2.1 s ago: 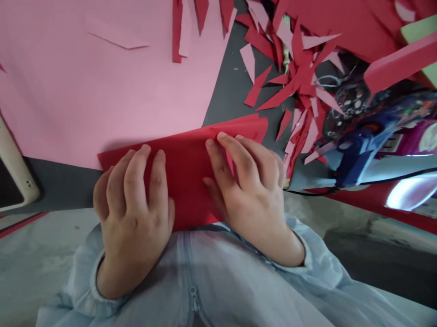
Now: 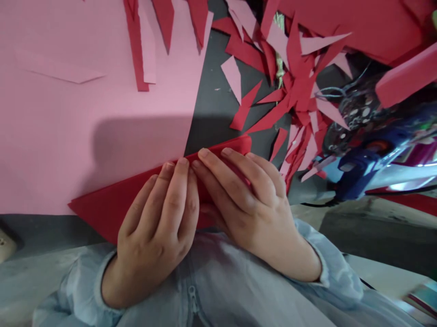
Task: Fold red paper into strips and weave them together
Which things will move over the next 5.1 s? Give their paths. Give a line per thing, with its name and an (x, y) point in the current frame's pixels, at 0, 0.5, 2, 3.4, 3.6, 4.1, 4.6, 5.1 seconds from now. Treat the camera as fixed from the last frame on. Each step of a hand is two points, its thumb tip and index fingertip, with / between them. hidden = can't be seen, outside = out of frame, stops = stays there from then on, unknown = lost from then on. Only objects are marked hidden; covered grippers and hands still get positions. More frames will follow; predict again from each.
left hand: (182, 203)/(198, 175) (174, 205)/(191, 170) (208, 199)/(207, 161) (201, 192)/(219, 156) (200, 194)/(215, 158) (204, 191)/(210, 154) (204, 191)/(214, 152) (204, 192)/(213, 150)
right hand: (208, 198)/(190, 169) (209, 195)/(197, 164) (221, 193)/(216, 159) (222, 179)/(218, 150) (221, 182)/(213, 151) (224, 187)/(220, 155) (223, 190)/(227, 153) (250, 188)/(243, 143)

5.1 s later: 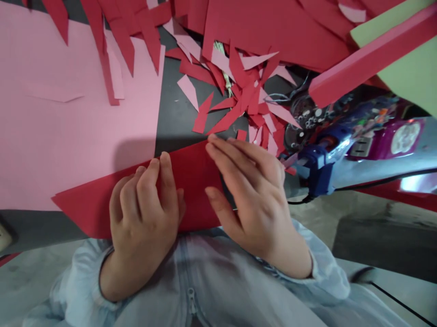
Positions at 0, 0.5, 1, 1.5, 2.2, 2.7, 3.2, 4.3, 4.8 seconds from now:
folded red paper sheet: (145, 193) (147, 194) (149, 202) (155, 215) (153, 219) (162, 257) outside outside outside
left hand: (180, 191)/(177, 153) (171, 190)/(179, 154) (161, 197)/(158, 159) (110, 218)/(91, 183) (84, 224)/(60, 200) (66, 304)/outside unknown
right hand: (214, 186)/(205, 146) (191, 200)/(181, 172) (190, 194)/(183, 159) (192, 196)/(183, 160) (187, 198)/(184, 158) (188, 207)/(184, 166) unknown

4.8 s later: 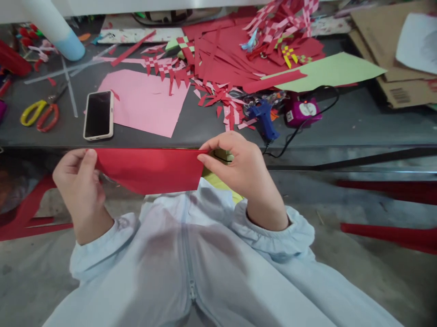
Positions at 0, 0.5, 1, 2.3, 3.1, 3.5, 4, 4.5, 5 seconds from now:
folded red paper sheet: (150, 170) (162, 171) (170, 170) (198, 156) (189, 158) (179, 144) (181, 148) (178, 148) (184, 152)
left hand: (96, 154)/(93, 153) (116, 152)/(110, 158) (137, 154)/(117, 142) (175, 145)/(165, 125) (150, 137)/(148, 137) (141, 138)/(137, 138) (138, 141)/(139, 138) (135, 144)/(137, 140) (148, 151)/(147, 145)
right hand: (201, 156)/(199, 157) (197, 155)/(190, 147) (208, 145)/(204, 153) (199, 123)/(197, 126) (221, 132)/(226, 130) (221, 124)/(223, 131) (222, 123)/(224, 124) (223, 123)/(223, 125) (223, 129)/(224, 124)

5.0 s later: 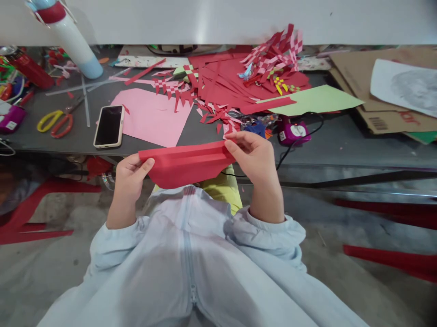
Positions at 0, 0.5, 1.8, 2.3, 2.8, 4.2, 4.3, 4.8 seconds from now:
folded red paper sheet: (187, 163) (187, 171) (218, 176) (194, 174) (190, 175) (193, 174) (195, 175) (207, 176)
left hand: (155, 160)/(154, 155) (181, 172)/(186, 168) (182, 167)/(188, 170) (177, 163)/(184, 164) (176, 164)/(182, 163) (183, 183)/(184, 170) (183, 183)/(185, 170) (184, 181)/(188, 176)
right hand: (223, 144)/(224, 140) (190, 166)/(185, 162) (193, 175)/(187, 179) (204, 170)/(201, 168) (206, 164)/(198, 165) (195, 181)/(190, 169) (194, 181)/(189, 171) (194, 175)/(192, 176)

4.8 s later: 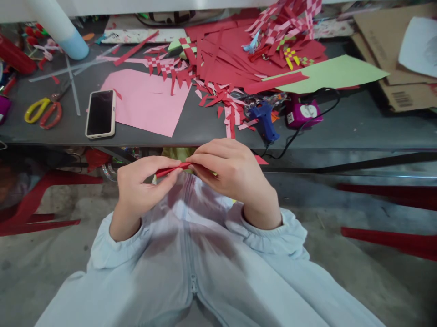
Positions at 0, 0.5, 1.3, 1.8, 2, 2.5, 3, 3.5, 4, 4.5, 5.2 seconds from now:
folded red paper sheet: (205, 165) (191, 163) (186, 163) (187, 165) (188, 166) (189, 167) (189, 168) (187, 168) (199, 177) (194, 183) (218, 173)
left hand: (180, 171)/(184, 166) (174, 170)/(182, 163) (167, 172)/(173, 167) (182, 173)/(181, 168) (181, 173)/(181, 170) (182, 174)/(178, 169) (181, 174)/(179, 171) (178, 174)/(175, 170) (192, 184)/(189, 181) (181, 189)/(182, 189) (195, 188)/(201, 182)
right hand: (191, 165)/(189, 165) (190, 170)/(189, 159) (194, 167)/(198, 159) (187, 170)/(194, 162) (188, 173)/(193, 162) (186, 170)/(191, 166) (186, 171)/(192, 167) (190, 176)/(191, 162) (201, 183)/(199, 176) (208, 191)/(208, 173) (222, 186)/(215, 179)

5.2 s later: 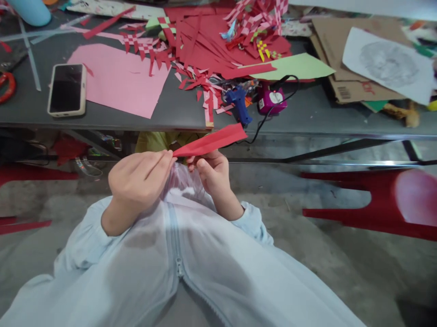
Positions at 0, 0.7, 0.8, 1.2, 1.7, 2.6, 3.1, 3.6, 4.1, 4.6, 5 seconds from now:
folded red paper sheet: (193, 148) (195, 151) (194, 151) (192, 153) (188, 155) (180, 154) (177, 154) (175, 156) stops
left hand: (170, 163)/(175, 157) (179, 168)/(182, 157) (179, 168)/(181, 158) (180, 166)/(179, 159) (178, 165)/(179, 162) (176, 164)/(178, 162) (179, 165)/(178, 159) (180, 165)/(179, 159) (179, 166)/(178, 160) (176, 167)/(180, 161) (180, 168)/(180, 161)
right hand: (196, 160)/(190, 157) (192, 158)/(191, 163) (192, 159)/(191, 163) (189, 160)/(189, 163) (184, 163)/(185, 164) (190, 159)/(192, 166) (192, 158)/(192, 165) (187, 162)/(184, 164) (191, 160)/(189, 165) unknown

